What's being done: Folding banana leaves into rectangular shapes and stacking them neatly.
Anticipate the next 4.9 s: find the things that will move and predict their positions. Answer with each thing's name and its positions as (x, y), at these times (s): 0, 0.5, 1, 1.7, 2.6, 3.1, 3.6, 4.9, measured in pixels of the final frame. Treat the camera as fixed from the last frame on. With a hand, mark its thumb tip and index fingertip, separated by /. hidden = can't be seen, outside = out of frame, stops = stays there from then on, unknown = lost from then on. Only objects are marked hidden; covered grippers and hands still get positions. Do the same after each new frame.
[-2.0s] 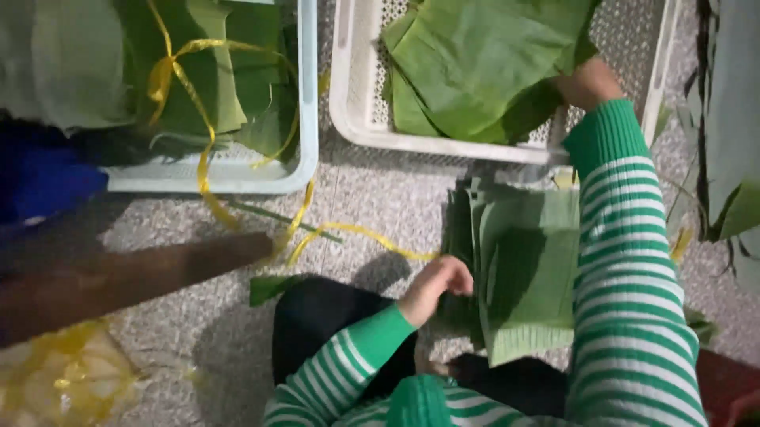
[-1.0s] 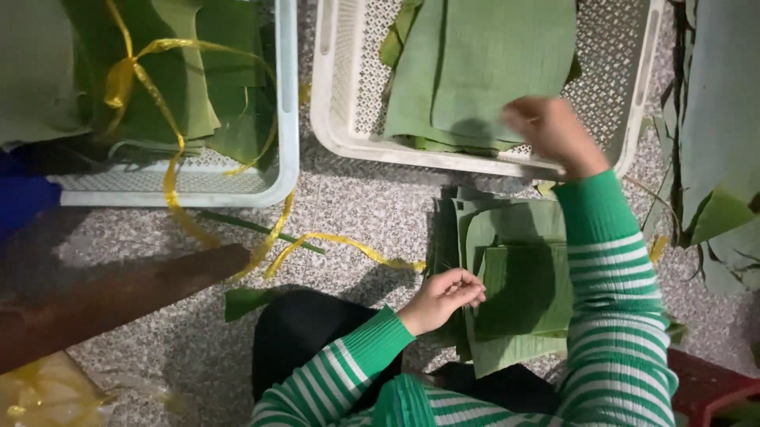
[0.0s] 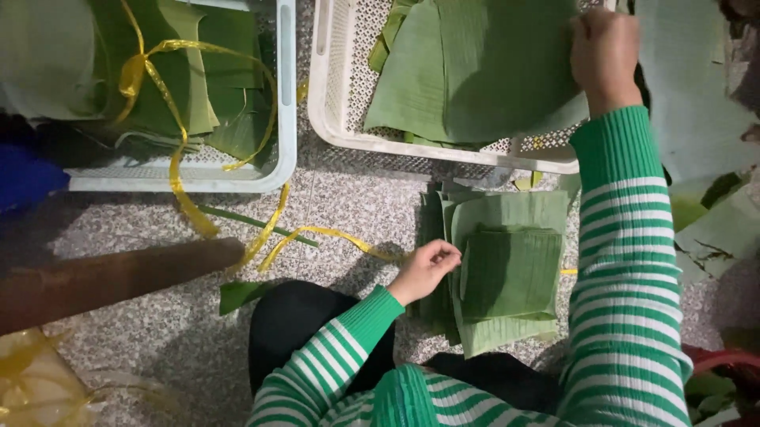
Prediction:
large pale banana leaf sheet: (517, 65) (564, 160) (541, 342) (495, 269) (487, 261) (485, 271) (484, 268) (515, 294)
left hand: (455, 260)/(458, 258) (483, 262)/(465, 216) (529, 400)/(537, 386) (459, 305)/(443, 286) (507, 289)/(517, 263) (430, 234)/(412, 226) (445, 241)/(417, 234) (475, 270)/(486, 247)
right hand: (581, 24)/(585, 24) (594, 188)/(586, 186) (602, 350)/(555, 306) (542, 284)/(545, 284) (545, 288)/(525, 288) (591, 269)/(551, 262) (552, 253)/(533, 247) (557, 281)/(567, 270)

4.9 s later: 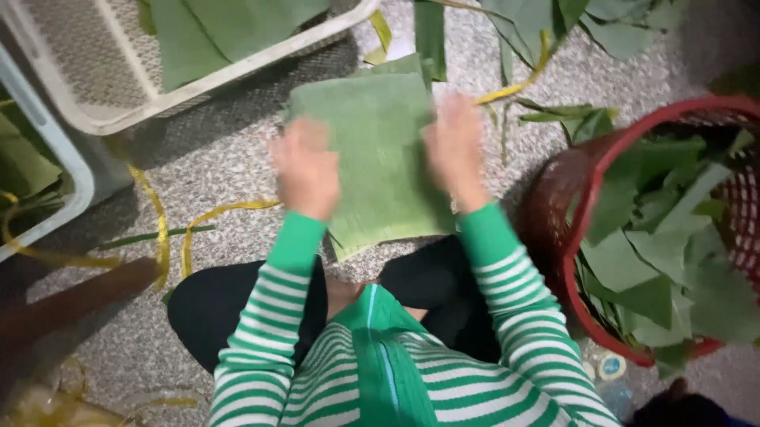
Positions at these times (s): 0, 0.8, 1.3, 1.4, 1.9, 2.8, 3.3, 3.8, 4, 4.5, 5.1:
large pale banana leaf sheet: (380, 160) (361, 139) stops
dark green banana leaf piece: hidden hidden hidden hidden (674, 149) (469, 236) (387, 267) (380, 270) (414, 256) (389, 312) (348, 142)
narrow banana leaf strip: hidden (708, 191) (693, 209) (693, 209) hidden hidden hidden hidden hidden hidden hidden
small banana leaf scrap: hidden hidden (657, 312) (610, 282) (601, 272) stops
left hand: (331, 157)/(324, 128) (353, 155)/(352, 125) (370, 162)/(364, 127) (391, 177)/(388, 142) (397, 197)/(393, 170) (441, 246)/(432, 211) (334, 271)/(358, 245) (333, 268)/(362, 239) (364, 247)/(348, 236) (338, 285)/(348, 268) (333, 173)/(327, 184)
right hand: (427, 124)/(433, 107) (630, 207)/(650, 204) (696, 331)/(694, 311) (689, 284)/(673, 279) (692, 145)/(716, 143) (598, 276)/(544, 229) (426, 230)/(453, 185) (424, 233)/(428, 229) (474, 220)/(479, 210) (482, 309)/(433, 238) (408, 152)/(415, 147)

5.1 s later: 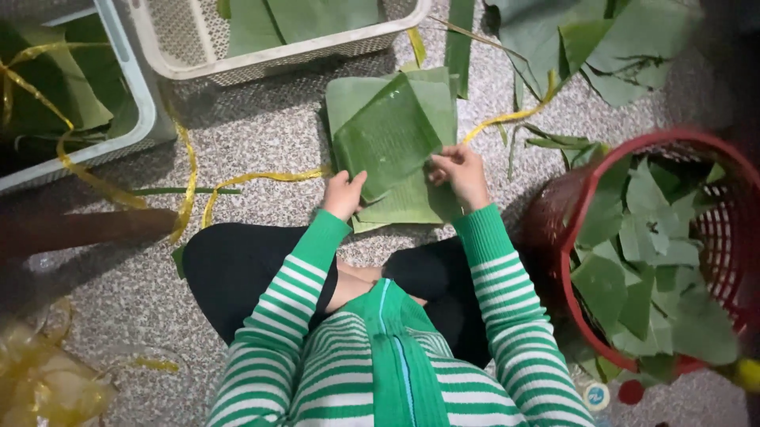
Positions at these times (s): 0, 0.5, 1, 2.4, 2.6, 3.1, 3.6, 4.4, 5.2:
dark green banana leaf piece: (387, 138) (396, 155) (392, 149) (400, 138) stops
dark green banana leaf piece: hidden hidden hidden hidden hidden (735, 203) (483, 226) (466, 238) (459, 279)
left hand: (365, 171)/(357, 183) (364, 171)/(349, 172) (360, 152)/(344, 138) (359, 167)/(383, 136) (347, 167)/(378, 130) (466, 179)/(479, 146) (474, 209)/(480, 212) (426, 235)/(419, 207) (428, 237)/(475, 231)
right hand: (435, 157)/(440, 155) (425, 156)/(447, 153) (400, 150)/(419, 122) (399, 161)/(405, 132) (646, 157)/(647, 147) outside (531, 269)/(558, 250) (545, 226)/(537, 233) (489, 261)/(484, 246)

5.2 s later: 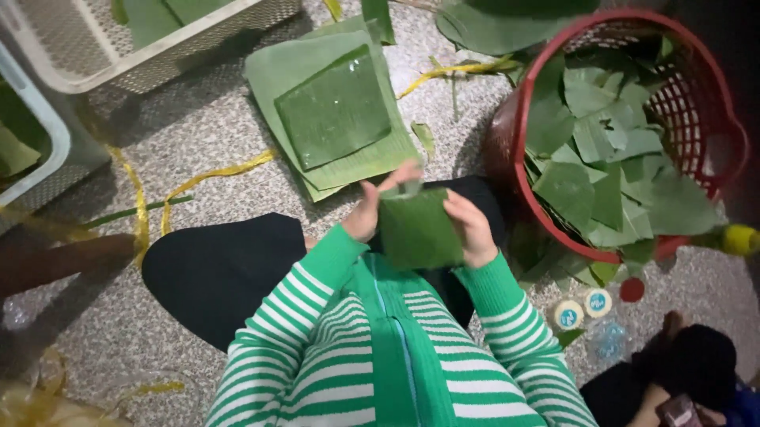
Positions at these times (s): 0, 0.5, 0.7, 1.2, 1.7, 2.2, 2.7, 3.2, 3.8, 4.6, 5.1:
dark green banana leaf piece: (419, 228) (420, 186) (438, 155) (435, 122) (411, 72) (334, 105) (339, 111) (334, 105) stops
bright green banana leaf piece: hidden hidden hidden hidden hidden hidden hidden hidden hidden (654, 60) (697, 113)
left hand: (367, 189)/(419, 176) (422, 155)/(393, 167) (428, 119)/(423, 130) (416, 90)/(426, 83) (354, 78)/(350, 44) (307, 122)/(291, 125) (339, 120)/(336, 91) (357, 143)/(354, 112) (358, 127)/(348, 95) (353, 127)/(343, 96) (351, 121)/(340, 90)
right hand: (444, 203)/(439, 191) (453, 162)/(452, 121) (445, 143)/(439, 118) (454, 95)/(448, 91) (508, 87)/(456, 60) (375, 109)/(381, 97) (373, 114)/(381, 91) (376, 119)/(380, 120) (580, 94)/(589, 88) (685, 93)/(704, 85) outside/(754, 178)

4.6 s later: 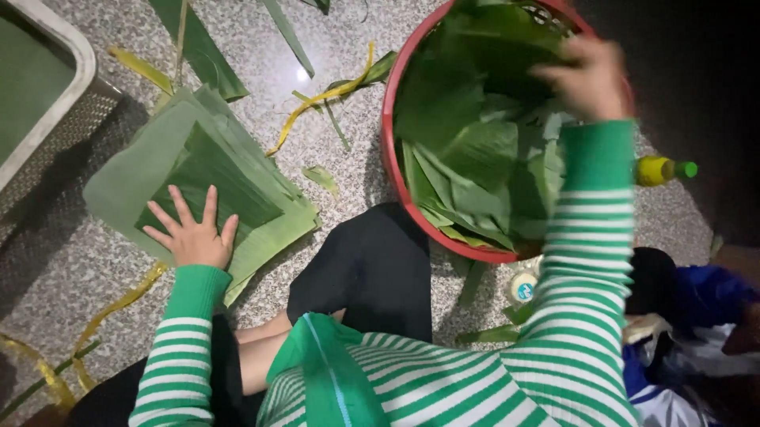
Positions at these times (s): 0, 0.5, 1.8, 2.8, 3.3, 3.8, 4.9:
bright green banana leaf piece: (499, 50) (558, 90) (377, 286) (379, 290) (383, 281) (390, 270) (241, 233)
left hand: (236, 217)/(211, 188) (230, 214)/(205, 184) (346, 312)/(362, 301) (359, 325)/(334, 349) (351, 307)/(339, 300) (404, 308)/(396, 280) (234, 263)/(217, 295)
right hand: (538, 75)/(553, 62) (643, 116)/(628, 138) (435, 309)/(410, 292) (416, 304)/(420, 310) (416, 293)/(432, 304) (402, 300)/(423, 271) (270, 224)/(280, 205)

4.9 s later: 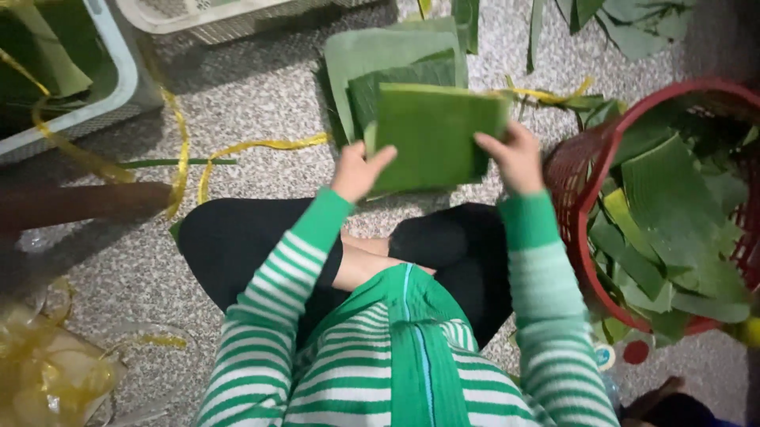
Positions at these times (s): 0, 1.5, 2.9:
bright green banana leaf piece: (436, 136) (379, 89) (399, 100)
left hand: (408, 157)/(374, 174) (380, 143)/(380, 93) (472, 206)/(470, 206)
right hand: (465, 144)/(484, 134) (445, 155)/(455, 157) (543, 281)/(555, 261)

